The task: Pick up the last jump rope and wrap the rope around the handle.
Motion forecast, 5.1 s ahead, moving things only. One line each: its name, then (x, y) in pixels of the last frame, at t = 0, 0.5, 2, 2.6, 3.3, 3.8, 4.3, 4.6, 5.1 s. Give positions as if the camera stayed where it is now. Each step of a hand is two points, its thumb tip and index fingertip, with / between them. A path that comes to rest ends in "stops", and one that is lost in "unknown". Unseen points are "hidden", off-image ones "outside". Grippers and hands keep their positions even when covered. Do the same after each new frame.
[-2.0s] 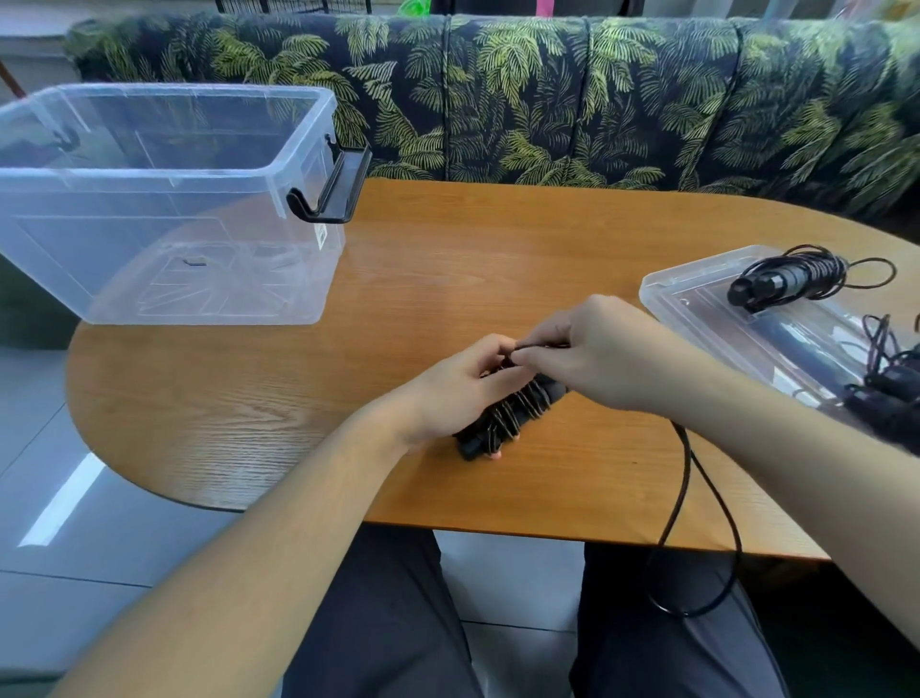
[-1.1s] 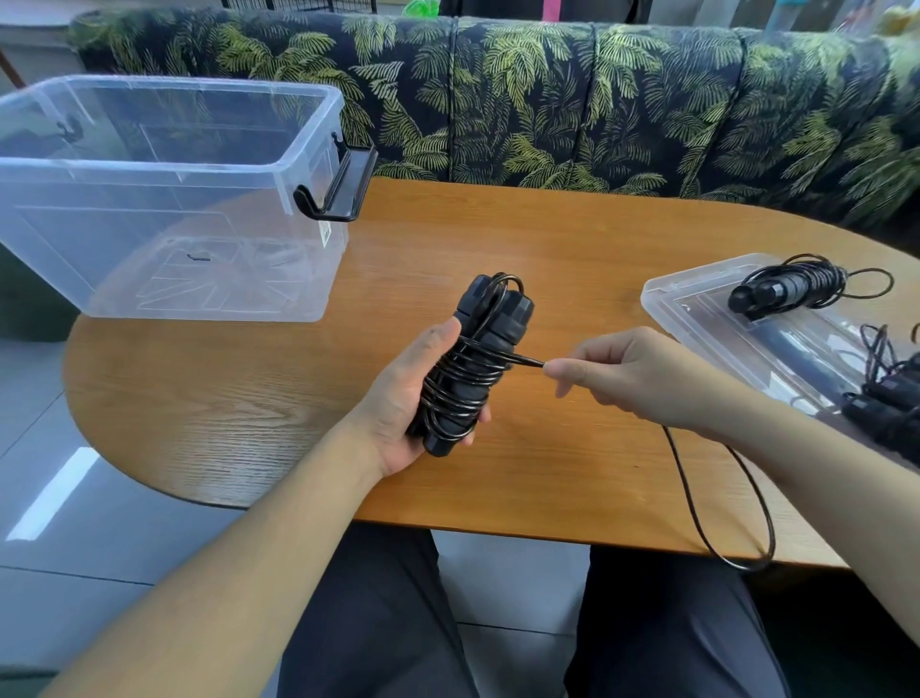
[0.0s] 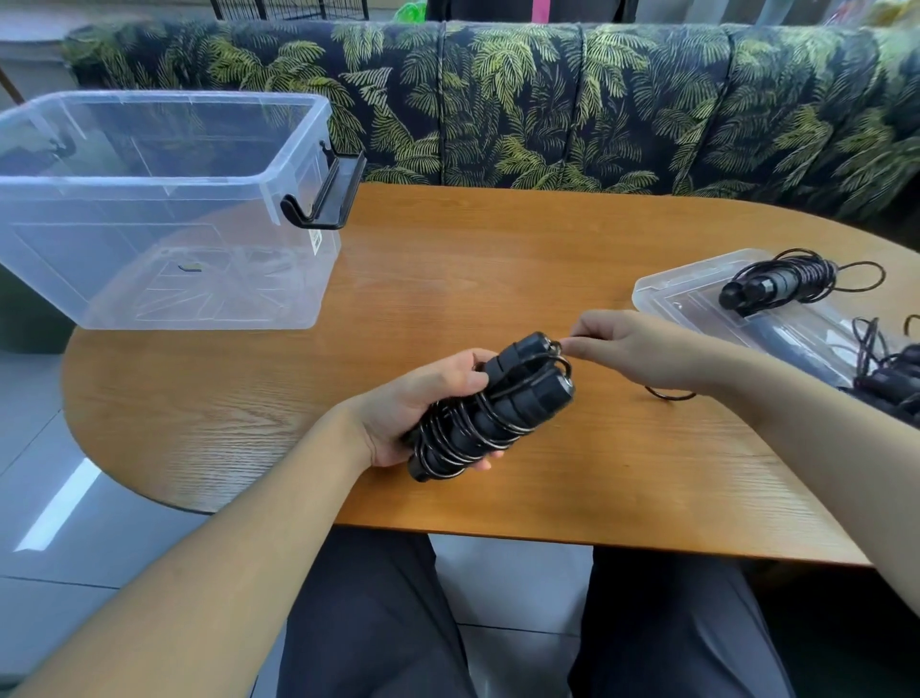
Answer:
black jump rope: (489, 410) (509, 421) (472, 399) (491, 416) (491, 418) (486, 413) (497, 421) (501, 424) (516, 448)
left hand: (504, 384)/(521, 379) (531, 392)/(536, 401) (494, 360)/(506, 363) (521, 391)/(524, 383) (517, 393)/(526, 382) (513, 382)/(522, 375) (522, 367)/(528, 392) (533, 385)/(532, 387) (569, 402)/(549, 408)
right hand: (552, 339)/(577, 359) (509, 328)/(525, 339) (575, 382)/(560, 389) (556, 387)/(546, 384) (587, 322)/(578, 278) (592, 329)/(552, 323) (577, 371)/(561, 359) (580, 367)/(550, 347) (597, 403)/(584, 371)

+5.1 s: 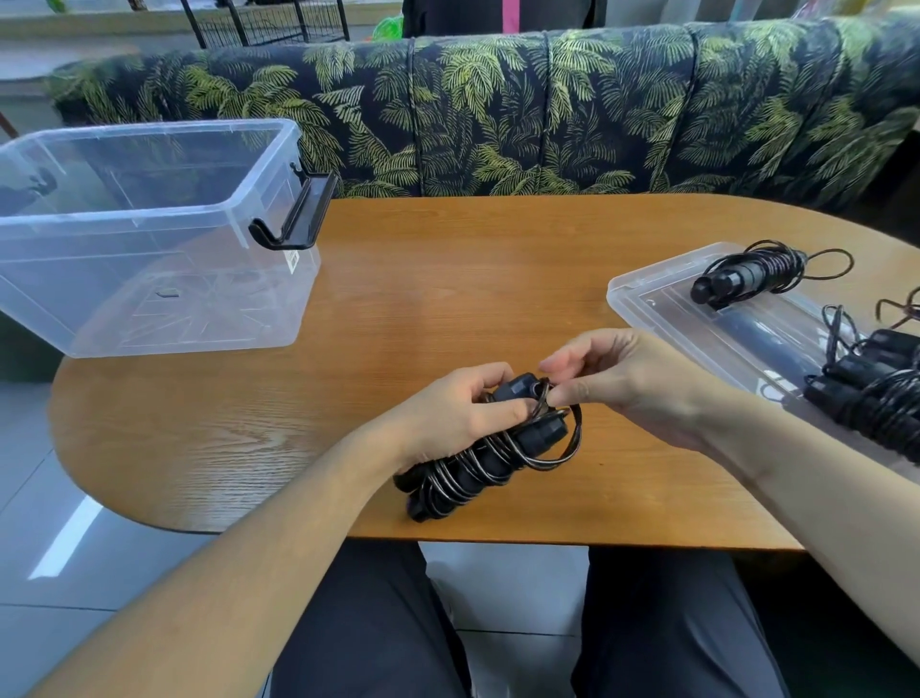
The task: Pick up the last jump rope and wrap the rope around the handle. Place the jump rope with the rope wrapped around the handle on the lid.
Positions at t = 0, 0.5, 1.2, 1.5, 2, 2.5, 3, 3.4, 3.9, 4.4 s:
black jump rope: (482, 453) (478, 452) (475, 432) (473, 413) (489, 372) (530, 378) (643, 365) (773, 307) (804, 328) (771, 341)
left hand: (533, 406)/(516, 413) (542, 411)/(521, 411) (548, 407)/(509, 394) (547, 413)/(504, 380) (528, 365)/(476, 352) (578, 350)/(534, 321) (654, 361)/(616, 331) (762, 328)/(731, 283) (753, 321)/(743, 302) (489, 334)/(484, 315)
right hand: (555, 406)/(542, 376) (546, 425)/(544, 400) (562, 377)/(564, 373) (569, 337)/(573, 334) (583, 339)/(582, 313) (560, 326)/(541, 327) (646, 329)/(630, 330) (749, 331)/(750, 302) (774, 354)/(789, 308) (568, 329)/(565, 296)

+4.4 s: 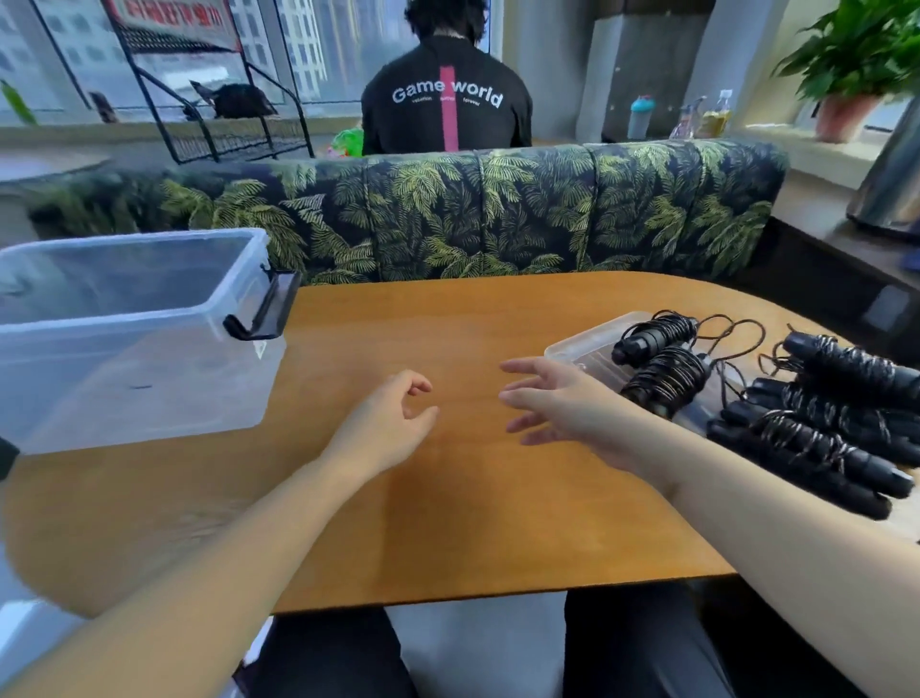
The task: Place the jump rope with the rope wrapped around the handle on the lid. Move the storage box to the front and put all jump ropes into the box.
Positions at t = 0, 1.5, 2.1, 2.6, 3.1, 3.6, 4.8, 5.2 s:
black jump rope: (666, 384) (666, 384) (666, 384) (666, 384) (672, 372) (641, 379) (639, 336) (515, 302)
black jump rope: (655, 338) (655, 338) (655, 338) (655, 338) (653, 335) (622, 341) (673, 238) (662, 250)
clear plastic storage box: (129, 343) (231, 350) (402, 375) stops
left hand: (437, 402)/(432, 386) (134, 328)/(143, 350) (339, 361)/(324, 379) (634, 334)/(623, 341) (701, 399)/(648, 347) (671, 390)/(622, 345) (708, 302)/(686, 324) (585, 252)/(566, 275)
right hand: (500, 394)/(497, 366) (358, 300)/(374, 325) (549, 313)/(527, 298) (689, 387)/(678, 380) (723, 334)/(701, 318) (667, 332)/(633, 309) (701, 248)/(700, 215) (690, 266)/(689, 229)

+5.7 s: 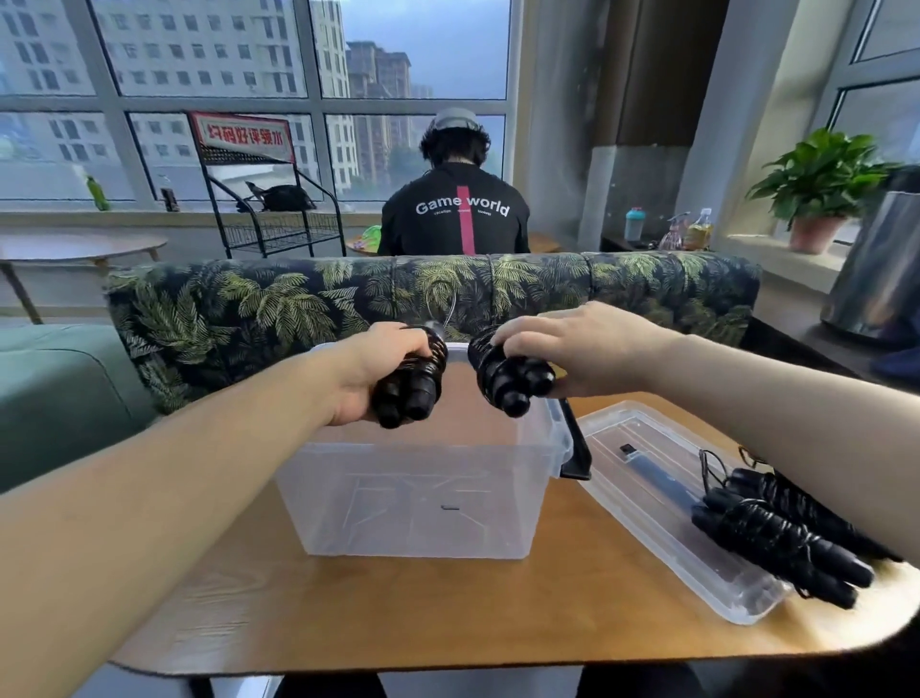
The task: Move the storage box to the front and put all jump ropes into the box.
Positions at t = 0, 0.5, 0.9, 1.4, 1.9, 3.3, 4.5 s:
black jump rope: (411, 380) (367, 431) (347, 480) (346, 490) (348, 491) hidden (342, 489)
black jump rope: (509, 371) (440, 429) (409, 473) (417, 483) (401, 482) hidden (393, 487)
black jump rope: (776, 544) (776, 544) hidden hidden hidden (766, 542) (675, 517)
black jump rope: (805, 511) hidden hidden hidden hidden (824, 506) (762, 525)
left hand: (431, 355)/(431, 347) (399, 430)/(384, 398) (361, 482)/(361, 449) (353, 489)/(381, 461) (366, 480)/(367, 448) (745, 560)/(785, 519) (718, 501)/(677, 477)
right hand: (534, 388)/(508, 353) (461, 424)/(418, 422) (418, 460)/(391, 460) (427, 465)/(388, 476) (435, 466)/(384, 465) (822, 519)/(790, 486) (721, 514)/(735, 485)

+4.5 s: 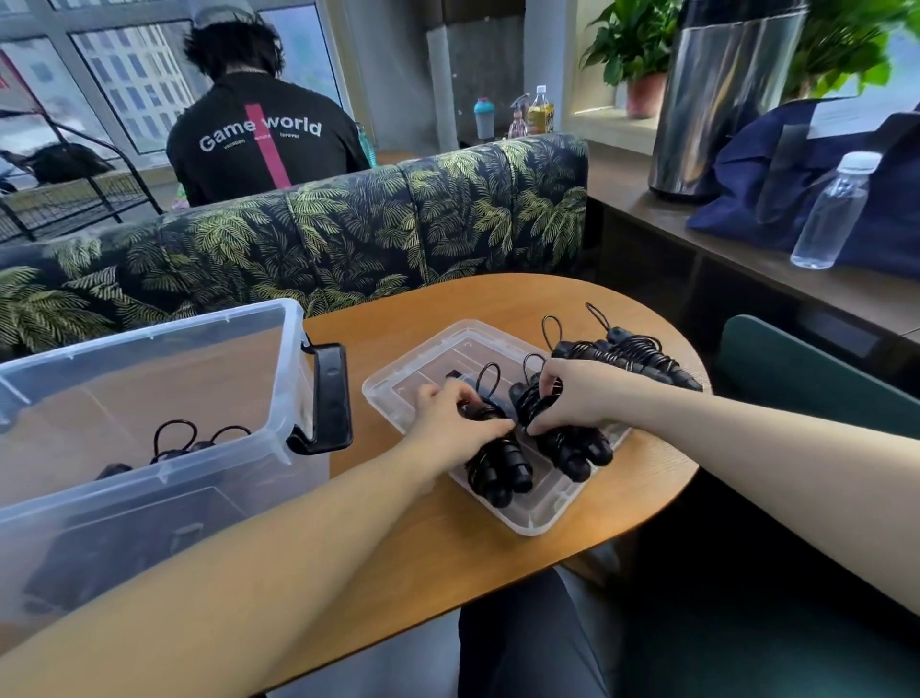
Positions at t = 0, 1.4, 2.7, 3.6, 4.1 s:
black jump rope: (486, 443) (117, 432) (182, 492) hidden hidden
black jump rope: (561, 429) (255, 382) (290, 465) hidden hidden
black jump rope: (597, 358) hidden hidden (603, 374) (625, 386)
left hand: (515, 418)/(482, 401) (174, 401)/(168, 375) (215, 441)/(233, 415) (589, 382)/(562, 347) (606, 388)/(618, 345)
right hand: (525, 427)/(541, 391) (191, 378)/(200, 353) (209, 423)/(214, 408) (619, 354)/(601, 342) (639, 351)/(626, 322)

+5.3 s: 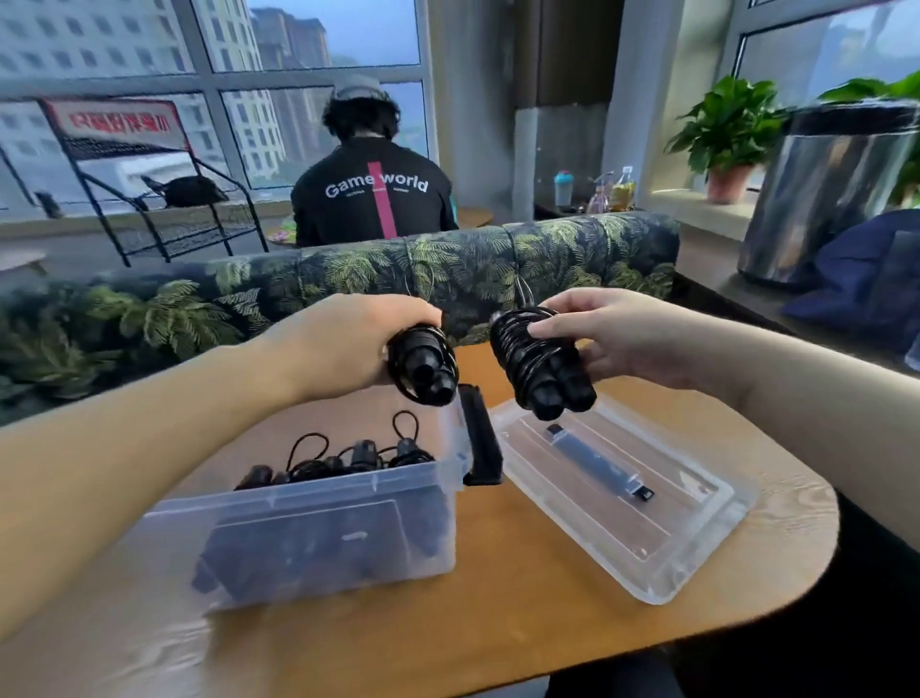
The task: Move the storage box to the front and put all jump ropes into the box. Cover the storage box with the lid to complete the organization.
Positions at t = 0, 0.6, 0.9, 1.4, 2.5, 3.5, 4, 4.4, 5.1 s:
black jump rope: (421, 361) (244, 467) (251, 485) (265, 475) stops
black jump rope: (540, 361) (328, 436) (326, 464) stops
clear lid with black handle: (611, 475) (611, 475) (611, 475) (611, 475) (616, 485) (687, 452) (605, 420) (419, 371) (314, 409)
left hand: (408, 369)/(442, 319) (206, 458)/(268, 439) (218, 474)/(287, 464) (272, 447)/(298, 432) (602, 575)/(610, 546) (682, 393)/(678, 322) (548, 342)/(505, 301) (287, 328)/(304, 312) (163, 397)/(151, 372)
right hand: (532, 333)/(530, 323) (324, 432)/(316, 417) (311, 454)/(307, 443) (302, 443)/(299, 420) (717, 625)/(675, 569) (903, 431)/(882, 417) (767, 410)/(751, 419) (575, 370)/(571, 348) (427, 366)/(430, 350)

